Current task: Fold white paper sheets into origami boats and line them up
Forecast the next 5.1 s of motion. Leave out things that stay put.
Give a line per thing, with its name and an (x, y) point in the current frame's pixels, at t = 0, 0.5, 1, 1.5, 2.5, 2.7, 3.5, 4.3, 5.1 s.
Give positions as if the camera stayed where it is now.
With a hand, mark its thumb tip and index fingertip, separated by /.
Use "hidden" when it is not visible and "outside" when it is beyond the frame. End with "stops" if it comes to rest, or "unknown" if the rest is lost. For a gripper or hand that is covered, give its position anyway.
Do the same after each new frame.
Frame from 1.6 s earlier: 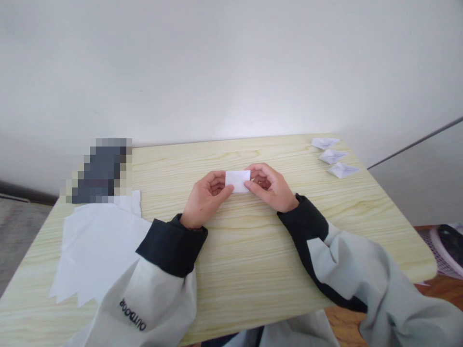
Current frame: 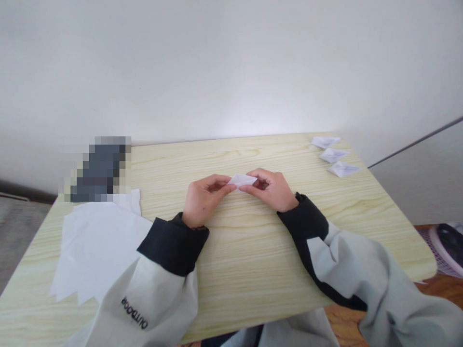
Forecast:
left hand: (239, 186)/(235, 182) (234, 188)/(237, 186) (232, 190)/(235, 188) (233, 188)/(233, 186) (232, 184)/(231, 184) (232, 184)/(231, 184) (232, 185)/(237, 181) (238, 187)/(239, 185) (230, 180)/(230, 180)
right hand: (240, 189)/(243, 184) (248, 189)/(244, 188) (244, 191)/(243, 187) (245, 185)/(243, 186) (247, 184)/(242, 179) (247, 183)/(241, 181) (258, 184)/(247, 192) (246, 187)/(243, 187) (248, 183)/(250, 184)

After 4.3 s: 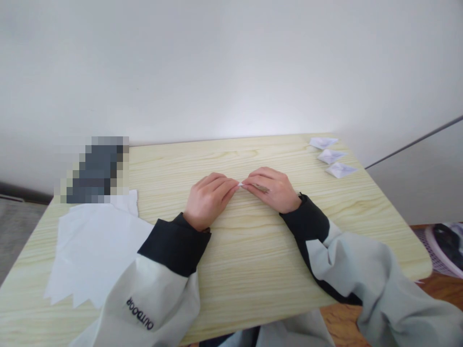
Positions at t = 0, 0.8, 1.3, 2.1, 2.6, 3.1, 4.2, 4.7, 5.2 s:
left hand: (238, 188)/(239, 186) (229, 181)/(229, 181) (235, 186)/(235, 184) (238, 190)/(234, 190) (237, 184)/(237, 181) (233, 178)/(235, 176) (240, 186)/(240, 178) (240, 187)/(239, 176) (236, 187)/(238, 177)

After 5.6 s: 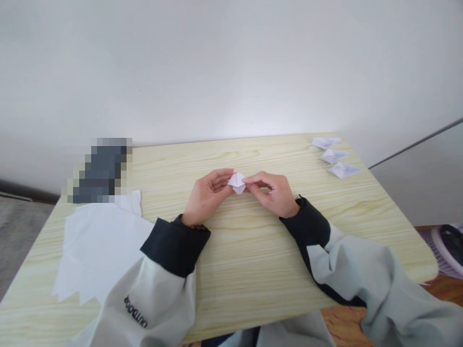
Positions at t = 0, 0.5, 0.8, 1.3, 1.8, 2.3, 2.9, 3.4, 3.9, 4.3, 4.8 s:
left hand: (239, 186)/(234, 173) (239, 184)/(235, 173) (240, 185)/(234, 173) (243, 187)/(237, 177) (242, 188)/(238, 182) (241, 188)/(240, 186) (244, 193)/(241, 195) (244, 190)/(240, 194) (241, 187)/(239, 183) (241, 186)/(240, 186) (237, 180)/(236, 177)

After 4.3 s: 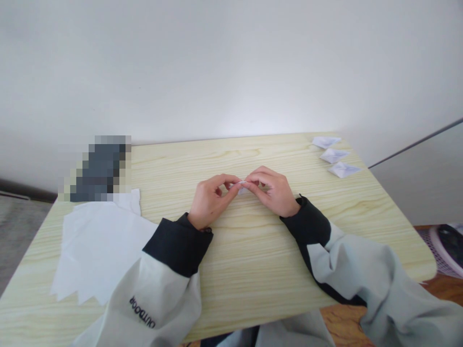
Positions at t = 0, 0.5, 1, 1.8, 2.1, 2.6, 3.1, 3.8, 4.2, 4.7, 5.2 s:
left hand: (242, 185)/(241, 185) (238, 179)/(236, 176) (242, 187)/(239, 188) (241, 184)/(241, 184) (241, 184)/(241, 184) (230, 173)/(231, 173) (228, 175)/(232, 172) (239, 183)/(233, 184) stops
right hand: (245, 185)/(244, 187) (243, 185)/(244, 185) (243, 186)/(244, 189) (242, 189)/(242, 190) (244, 187)/(242, 189) (254, 174)/(253, 175) (256, 173)/(255, 173) (255, 180)/(251, 174) (248, 186)/(244, 186) (247, 184)/(245, 185) (246, 186)/(244, 181)

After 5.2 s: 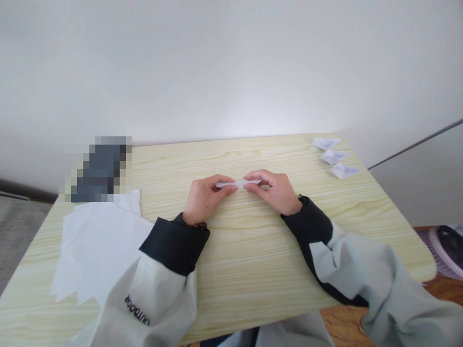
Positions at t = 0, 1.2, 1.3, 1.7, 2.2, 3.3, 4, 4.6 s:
left hand: (238, 186)/(235, 184) (237, 189)/(238, 187) (237, 190)/(239, 185) (238, 191)/(240, 188) (239, 192)/(241, 190) (237, 188)/(237, 181) (238, 188)/(235, 174) (240, 192)/(241, 179)
right hand: (246, 186)/(243, 181) (247, 191)/(241, 186) (247, 190)/(240, 187) (247, 191)/(241, 190) (246, 192)/(242, 192) (247, 184)/(245, 185) (252, 180)/(248, 177) (251, 180)/(247, 179)

